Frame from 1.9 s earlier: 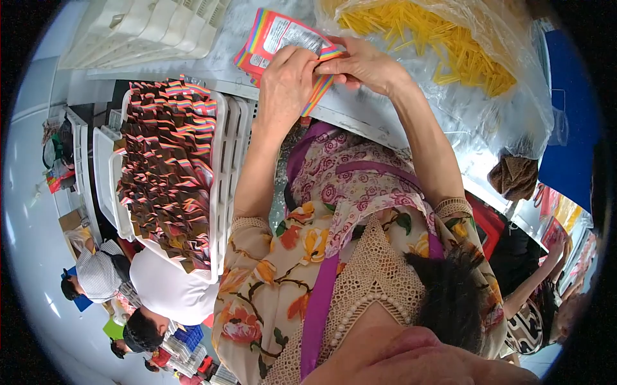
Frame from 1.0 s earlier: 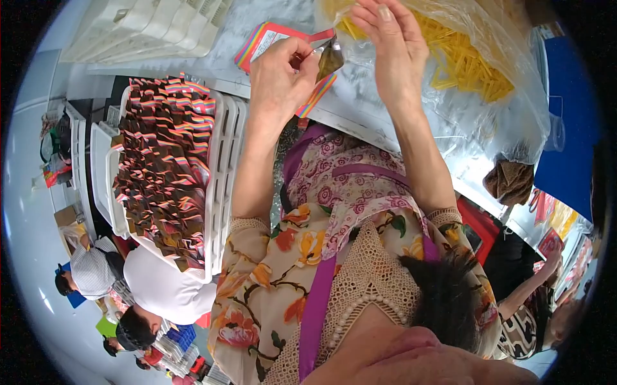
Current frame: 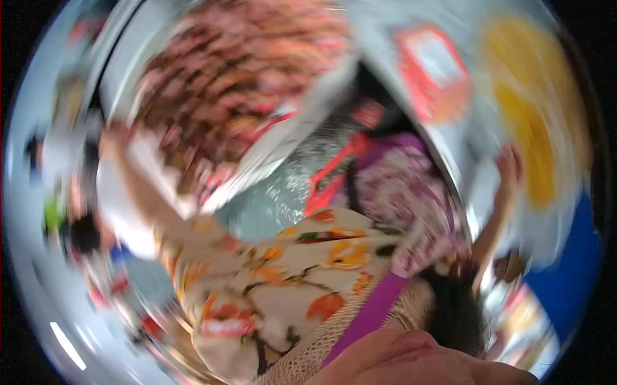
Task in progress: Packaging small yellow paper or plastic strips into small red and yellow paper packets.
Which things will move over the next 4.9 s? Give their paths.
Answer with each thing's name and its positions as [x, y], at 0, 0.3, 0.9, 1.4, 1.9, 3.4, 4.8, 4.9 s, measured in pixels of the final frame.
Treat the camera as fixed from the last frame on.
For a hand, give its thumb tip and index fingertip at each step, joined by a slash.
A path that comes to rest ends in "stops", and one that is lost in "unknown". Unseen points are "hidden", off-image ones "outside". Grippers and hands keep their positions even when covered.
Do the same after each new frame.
bunch of yellow strips: hidden hidden hidden hidden hidden [512, 124] [513, 153] [516, 159]
clear plastic bag of yellow strips: [530, 125] [530, 125] [530, 125] [530, 125] [530, 125] [545, 154] [538, 149] [538, 149]
left hand: [151, 94]/[141, 95] [185, 50]/[173, 49] [301, 33]/[306, 21] [378, 74]/[390, 67] [413, 116]/[420, 111] [523, 72]/[518, 65] [498, 142]/[501, 139] [502, 148]/[505, 146]
right hand: [510, 153]/[510, 143] [514, 179]/[518, 173] [510, 168]/[514, 154] [519, 163]/[524, 155] [497, 80]/[497, 80] [505, 131]/[504, 129] [514, 153]/[512, 142] [518, 157]/[514, 146]

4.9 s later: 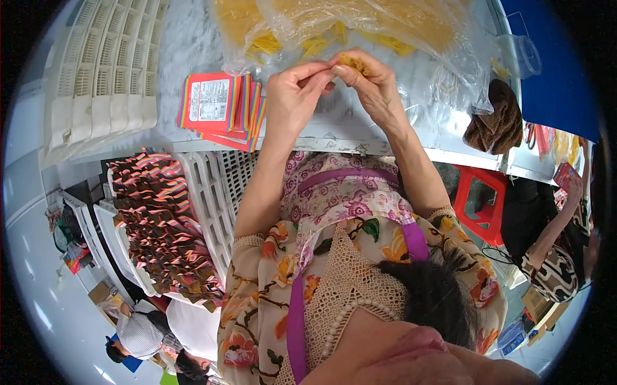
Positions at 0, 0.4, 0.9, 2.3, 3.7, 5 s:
bunch of yellow strips: [351, 64] [361, 41] [316, 46] [308, 86] [320, 103] [285, 95]
clear plastic bag of yellow strips: [352, 24] [354, 21] [332, 37] stops
left hand: [329, 76]/[332, 68] outside outside [266, 78]/[295, 63] [306, 113]/[303, 100] [223, 101]/[219, 106]
right hand: [340, 66]/[331, 61] [354, 42]/[346, 40] [324, 51]/[312, 40] [295, 91]/[289, 82] [306, 114]/[295, 103] [276, 109]/[275, 106]

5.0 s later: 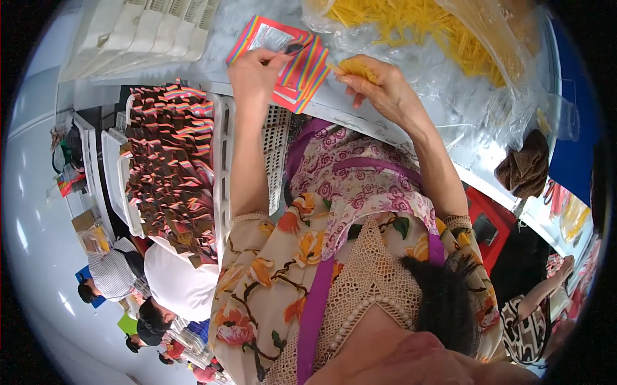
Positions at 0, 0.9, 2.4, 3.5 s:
red packet with rainbow stripes: [270, 42] [261, 32] [292, 48] [306, 69]
bunch of yellow strips: [355, 68] [308, 53] hidden hidden
left hand: [282, 55]/[275, 58] [287, 54]/[287, 50] [281, 44]/[282, 47] [294, 62]/[289, 59]
right hand: [343, 78]/[340, 75] [300, 70]/[303, 76] [333, 21]/[334, 6] [359, 51]/[354, 31]

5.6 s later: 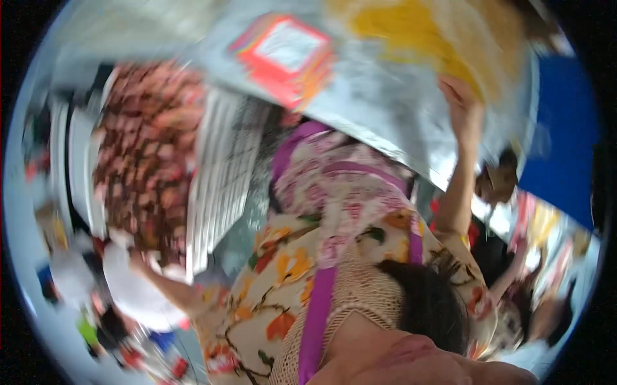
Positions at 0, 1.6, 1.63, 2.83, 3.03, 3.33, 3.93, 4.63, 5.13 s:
bunch of yellow strips: hidden hidden hidden [421, 51] [434, 50] [413, 60] [409, 72] [403, 87] [397, 94]
left hand: [127, 256]/[127, 254] [311, 98]/[315, 91] [311, 97]/[315, 90] [414, 33]/[415, 26] [391, 36]/[409, 44] [373, 43]/[396, 47] [414, 81]/[413, 56] [368, 77]/[367, 59] [384, 96]/[393, 80]
right hand: [446, 93]/[445, 85] [380, 32]/[391, 27] [384, 32]/[394, 30] [407, 61]/[403, 61] [419, 50]/[415, 44] [396, 59]/[397, 54] [376, 83]/[372, 79] [382, 89]/[378, 77] [376, 99]/[372, 82]

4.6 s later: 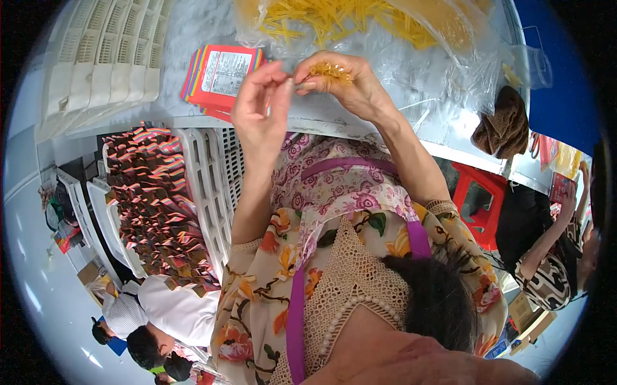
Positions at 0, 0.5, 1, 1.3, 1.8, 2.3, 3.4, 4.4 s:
red packet with rainbow stripes: [226, 73] [226, 73] [226, 73] [226, 73] [226, 73] [224, 71] [237, 58] [237, 67]
bunch of yellow strips: [329, 72] [325, 84] [325, 86] [324, 84] [330, 69] [280, 79] [275, 77] hidden
left hand: [288, 81]/[279, 63] [312, 93]/[307, 75] [307, 95]/[305, 79] [321, 95]/[315, 68] [254, 89]/[243, 76] [238, 76]/[234, 86] [254, 86]/[254, 79] [263, 82]/[262, 79]
right hand: [306, 87]/[297, 76] [304, 100]/[293, 85] [304, 99]/[293, 86] [304, 94]/[292, 80] [311, 76]/[302, 65] [268, 94]/[264, 83] [265, 100]/[268, 95] [254, 45]/[276, 17]

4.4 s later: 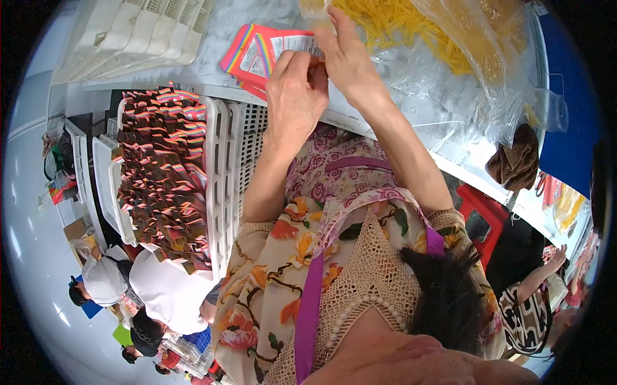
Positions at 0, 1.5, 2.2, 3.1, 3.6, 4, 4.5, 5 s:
red packet with rainbow stripes: [289, 48] [335, 72] [144, 231] [165, 285] [185, 269] hidden hidden hidden
left hand: [311, 68]/[311, 65] [331, 74]/[329, 74] [142, 235]/[142, 231] [167, 276]/[170, 280] [183, 261]/[181, 268] [151, 235]/[147, 238] [357, 61]/[357, 46] [385, 6]/[394, 5]
right hand: [312, 31]/[334, 12] [360, 64]/[327, 41] [399, 56]/[389, 42] [424, 47]/[416, 38] [362, 14]/[379, 11] [372, 5]/[385, 3] [399, 19]/[400, 7] [399, 42]/[398, 29]

